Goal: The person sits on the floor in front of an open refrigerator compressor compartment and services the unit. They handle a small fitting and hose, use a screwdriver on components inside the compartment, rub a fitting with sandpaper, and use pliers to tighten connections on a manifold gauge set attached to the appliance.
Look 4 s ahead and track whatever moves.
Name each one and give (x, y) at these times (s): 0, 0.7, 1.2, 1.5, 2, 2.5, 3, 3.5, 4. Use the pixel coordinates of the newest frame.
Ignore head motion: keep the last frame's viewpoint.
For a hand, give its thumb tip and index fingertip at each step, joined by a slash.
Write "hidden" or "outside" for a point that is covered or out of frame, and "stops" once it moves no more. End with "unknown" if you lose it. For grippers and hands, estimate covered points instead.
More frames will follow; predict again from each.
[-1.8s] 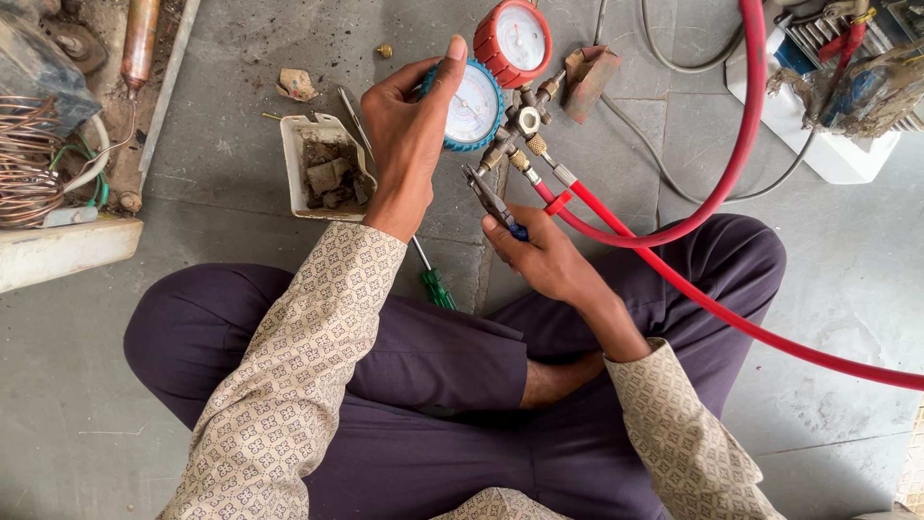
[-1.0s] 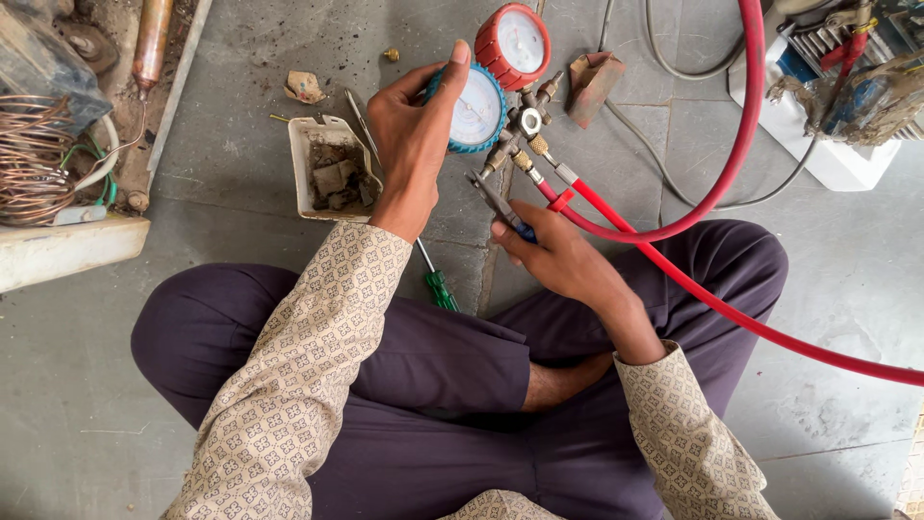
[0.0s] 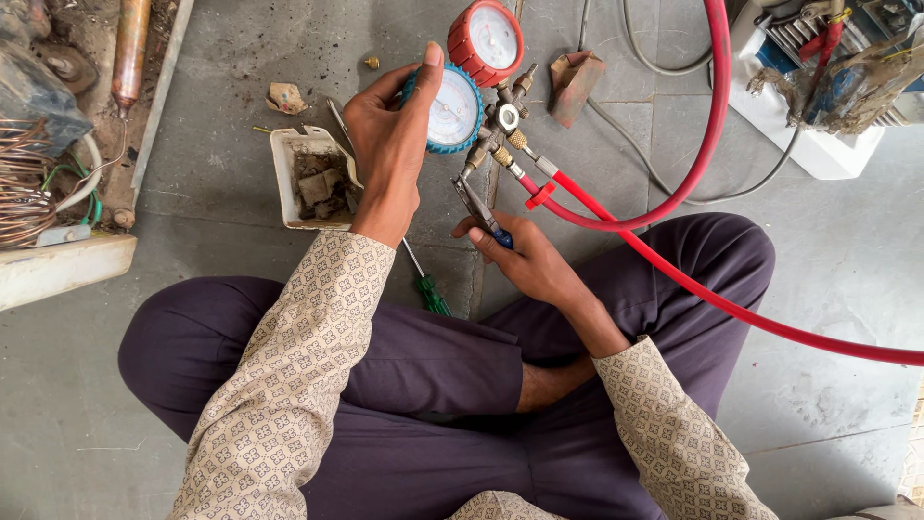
red and blue handled pliers: (491, 224) (491, 228) (507, 220) (505, 214) (502, 205) (526, 203) (510, 206) (516, 197) (510, 198)
left hand: (434, 55)/(438, 71) (432, 57)/(436, 70) (436, 60)/(437, 70) (443, 59)/(441, 66) (438, 56)/(436, 64) (454, 65)/(448, 68) (441, 57)/(439, 64) (446, 54)/(445, 59) (429, 63)/(435, 71)
right hand: (469, 235)/(458, 237) (473, 234)/(459, 231) (494, 208)/(466, 216) (493, 217)/(467, 206) (471, 214)/(491, 221) (494, 227)/(525, 220) (490, 209)/(482, 205) (487, 187)/(499, 206) (465, 221)/(503, 214)

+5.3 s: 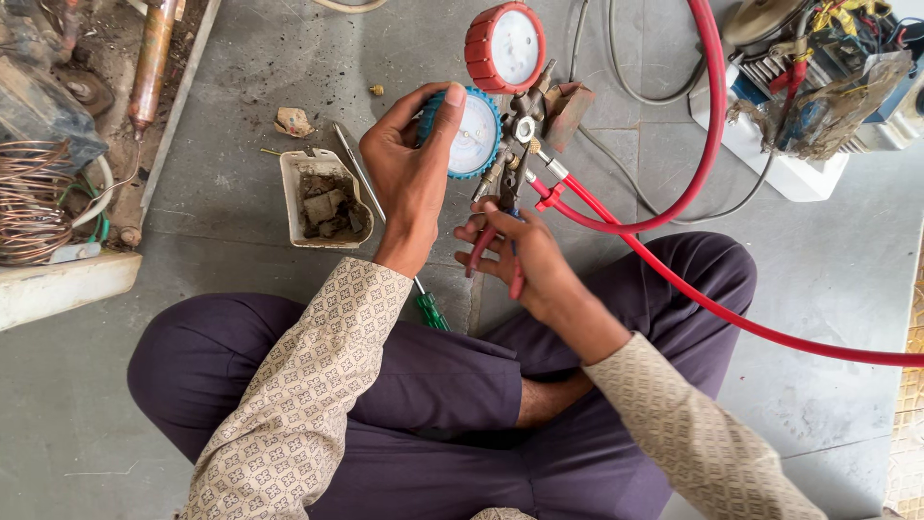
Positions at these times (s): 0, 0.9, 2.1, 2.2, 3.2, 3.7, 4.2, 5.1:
manifold gauge set with red hoses: (498, 113) (493, 115) (491, 107) (494, 109) (507, 112) (505, 112) (514, 123) (466, 101)
red and blue handled pliers: (505, 220) (515, 214) (528, 264) (533, 258) (544, 205) (549, 203) (567, 214) (501, 282)
left hand: (455, 92)/(456, 91) (466, 109)/(455, 91) (443, 86)/(445, 84) (446, 87)/(446, 81) (465, 95)/(458, 79) (476, 100)/(463, 72) (497, 126)/(480, 86) (422, 89)/(419, 90)
right hand: (492, 202)/(476, 207) (472, 225)/(510, 226) (531, 288)/(485, 246) (538, 283)/(486, 246) (552, 190)/(510, 196) (514, 220)/(547, 212) (546, 213)/(560, 223) (490, 302)/(467, 275)

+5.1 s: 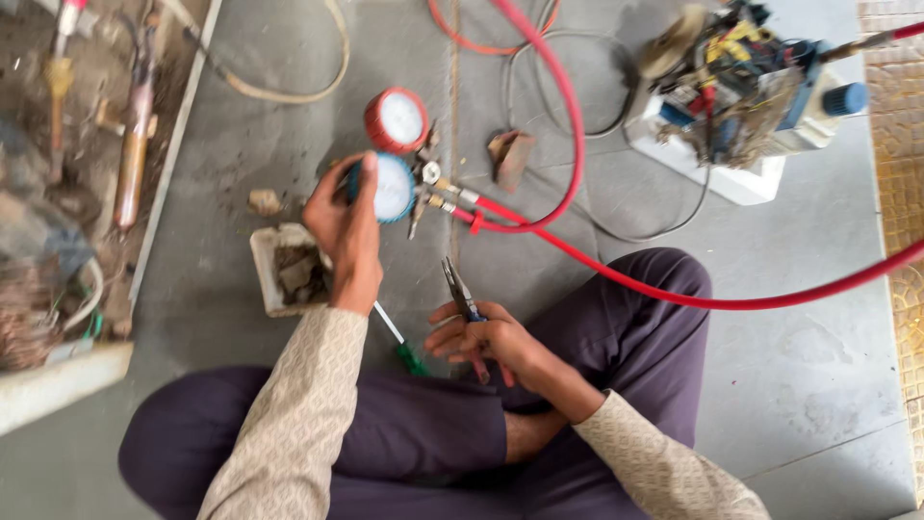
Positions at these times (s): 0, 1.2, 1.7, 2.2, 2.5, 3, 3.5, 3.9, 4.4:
red and blue handled pliers: (474, 318) (461, 289) (447, 301) (456, 314) stops
folded brown sandpaper piece: (508, 157) (508, 157) (508, 157) (490, 165) (481, 169) (478, 163) (460, 185) (478, 259) (467, 267)
left hand: (368, 159)/(368, 160) (377, 172)/(347, 160) (376, 169)/(348, 152) (381, 171)/(347, 156) (383, 171)/(347, 157) (389, 170)/(341, 153) (401, 169)/(346, 140) (473, 243)/(443, 201) (458, 244)/(454, 232)
right hand: (463, 339)/(440, 316) (445, 302)/(444, 286) (431, 311)/(439, 277) (502, 174)/(500, 160) (495, 186)/(487, 169) (483, 168)/(486, 144) (460, 199)/(467, 168) (479, 256)/(474, 249) (484, 239)/(464, 243)

